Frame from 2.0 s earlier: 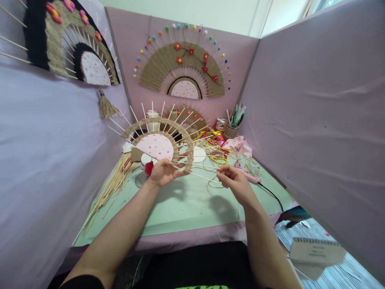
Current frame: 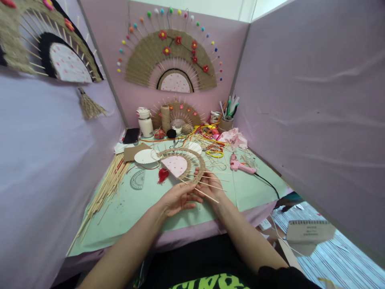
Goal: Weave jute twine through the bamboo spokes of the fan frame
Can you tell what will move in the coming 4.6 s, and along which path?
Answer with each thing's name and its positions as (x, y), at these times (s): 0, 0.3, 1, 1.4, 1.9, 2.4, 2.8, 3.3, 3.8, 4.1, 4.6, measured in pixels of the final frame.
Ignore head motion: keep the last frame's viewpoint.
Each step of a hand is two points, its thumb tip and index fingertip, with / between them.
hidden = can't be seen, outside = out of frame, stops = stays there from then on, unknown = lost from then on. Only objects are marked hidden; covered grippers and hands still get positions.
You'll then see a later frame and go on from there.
semicircular bamboo-spoke fan frame with pink dotted center: (182, 165) (183, 165) (185, 165) (186, 161) (187, 145) (185, 148) (172, 146) (182, 147) (191, 153) (192, 155) (182, 149)
jute twine strand: (206, 177) (206, 177) (206, 176) (211, 175) (214, 173) (213, 174) (220, 172) (218, 169) (219, 169) (219, 171) (229, 169)
left hand: (196, 184)/(199, 187) (199, 190)/(200, 186) (188, 175)/(195, 174) (193, 179)/(196, 170) (189, 167)/(196, 166) (188, 170)/(194, 169) (180, 164)/(186, 162) (184, 168)/(192, 162) (186, 180)/(197, 166) (184, 182)/(199, 165) (177, 175)/(188, 155)
right hand: (201, 169)/(197, 168) (202, 169)/(199, 169) (202, 170)/(200, 171) (209, 169)/(209, 171) (216, 167)/(217, 168) (217, 169)/(219, 168) (226, 173)/(226, 169) (221, 171)/(221, 169) (220, 166)/(220, 169) (218, 169)/(218, 172) (235, 169)/(236, 164)

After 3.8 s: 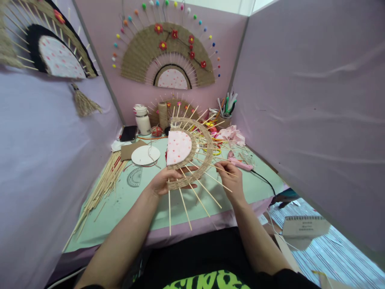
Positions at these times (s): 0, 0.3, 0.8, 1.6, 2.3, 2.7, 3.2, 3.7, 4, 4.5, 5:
semicircular bamboo-spoke fan frame with pink dotted center: (187, 150) (188, 152) (178, 146) (190, 153) (194, 158) (194, 162) (191, 149) (188, 153) stops
jute twine strand: (215, 166) (215, 168) (225, 166) (223, 165) (224, 168) (222, 167) (215, 162) (209, 165) stops
left hand: (182, 177)/(193, 163) (180, 179)/(195, 162) (173, 172)/(184, 152) (174, 185)/(192, 164) (172, 187)/(194, 171) (174, 172)/(197, 170) (175, 161)/(188, 153) (179, 159)/(196, 158) (181, 161)/(196, 162) stops
right hand: (217, 163)/(217, 166) (214, 166)/(214, 169) (231, 166)/(232, 161) (224, 162)/(227, 161) (229, 157)/(219, 155) (219, 158)/(213, 157) (217, 153)/(213, 152) (212, 158)/(208, 156) stops

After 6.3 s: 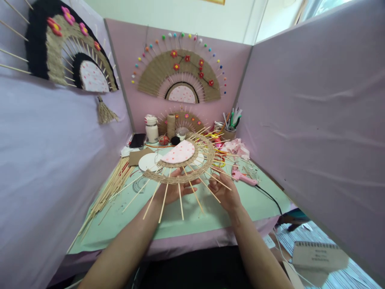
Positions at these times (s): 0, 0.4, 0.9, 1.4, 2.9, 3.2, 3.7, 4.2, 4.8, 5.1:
semicircular bamboo-spoke fan frame with pink dotted center: (183, 158) (176, 156) (174, 156) (178, 157) (170, 152) (173, 151) (188, 165) (191, 167) (195, 169) (198, 169)
jute twine strand: (210, 178) (215, 178) (218, 179) (213, 176) (222, 176) (222, 177) (222, 179) (225, 183) (220, 182) (220, 179)
left hand: (182, 169)/(191, 166) (178, 166)/(186, 160) (177, 166)/(184, 162) (179, 169)/(184, 166) (166, 164)/(178, 159) (165, 165)/(180, 160) (176, 171)/(198, 178) (173, 164)/(199, 177) stops
right hand: (219, 174)/(214, 168) (221, 180)/(222, 169) (233, 175)/(236, 169) (214, 162)/(218, 160) (229, 176)/(231, 165) (232, 170)/(235, 164) (224, 167)/(228, 165) (230, 168)/(230, 169) (224, 168)/(224, 164) (226, 166)/(224, 166)

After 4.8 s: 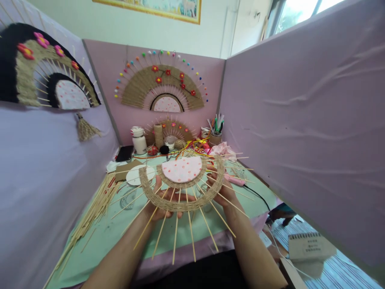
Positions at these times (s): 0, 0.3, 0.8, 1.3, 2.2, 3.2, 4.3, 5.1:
semicircular bamboo-spoke fan frame with pink dotted center: (182, 178) (185, 178) (188, 167) (182, 176) (164, 170) (151, 165) (156, 168) (154, 168)
jute twine strand: (208, 188) (207, 185) (201, 186) (198, 190) (201, 188) (222, 153) (192, 186) (202, 185)
left hand: (161, 176)/(185, 186) (161, 175)/(186, 184) (173, 185)/(185, 174) (172, 180)/(185, 176) (158, 175)/(173, 171) (141, 174)/(152, 167) (151, 175)/(160, 170) (150, 174)/(158, 171)
right hand: (210, 174)/(210, 170) (211, 172)/(210, 171) (209, 166)/(209, 167) (202, 175)/(202, 173) (202, 190)/(200, 182) (225, 139)/(220, 139) (195, 183)/(195, 188) (208, 187)/(206, 188)

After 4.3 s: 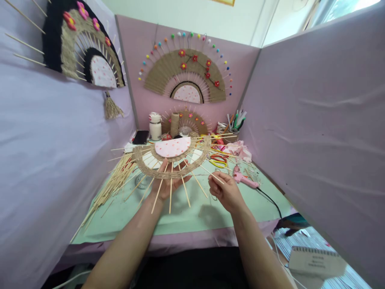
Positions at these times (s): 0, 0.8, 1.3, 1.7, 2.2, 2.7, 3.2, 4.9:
semicircular bamboo-spoke fan frame with pink dotted center: (173, 154) (172, 154) (175, 155) (184, 159) (184, 159) (183, 159) (179, 155) (200, 172)
jute twine strand: (208, 177) (221, 178) (220, 177) (217, 177) (214, 179) (213, 178) (211, 180) hidden
left hand: (167, 159)/(177, 156) (167, 159)/(175, 157) (170, 160)/(181, 159) (175, 162)/(188, 165) (172, 161)/(184, 167) (170, 160)/(183, 162) (166, 158)/(179, 161) (184, 166)/(199, 176)
right hand: (212, 175)/(210, 180) (227, 181)/(224, 182) (224, 173)/(223, 174) (219, 172)/(219, 175) (215, 173)/(216, 178) (212, 172)/(213, 176) (213, 174)/(213, 179) unknown

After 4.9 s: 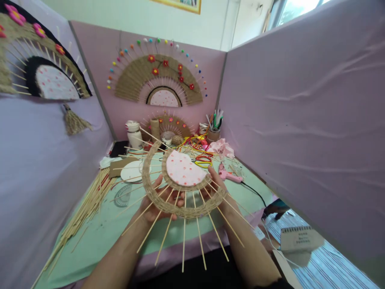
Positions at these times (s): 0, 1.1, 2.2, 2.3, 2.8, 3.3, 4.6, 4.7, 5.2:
semicircular bamboo-spoke fan frame with pink dotted center: (182, 178) (180, 177) (160, 166) (159, 166) (160, 167) (157, 167) (162, 169) (161, 169) (153, 166)
left hand: (164, 174)/(180, 183) (177, 180)/(187, 176) (157, 173)/(170, 163) (157, 173)/(169, 163) (158, 174)/(170, 163) (155, 173)/(165, 162) (163, 176)/(175, 170) (162, 175)/(174, 171) (157, 173)/(168, 169)

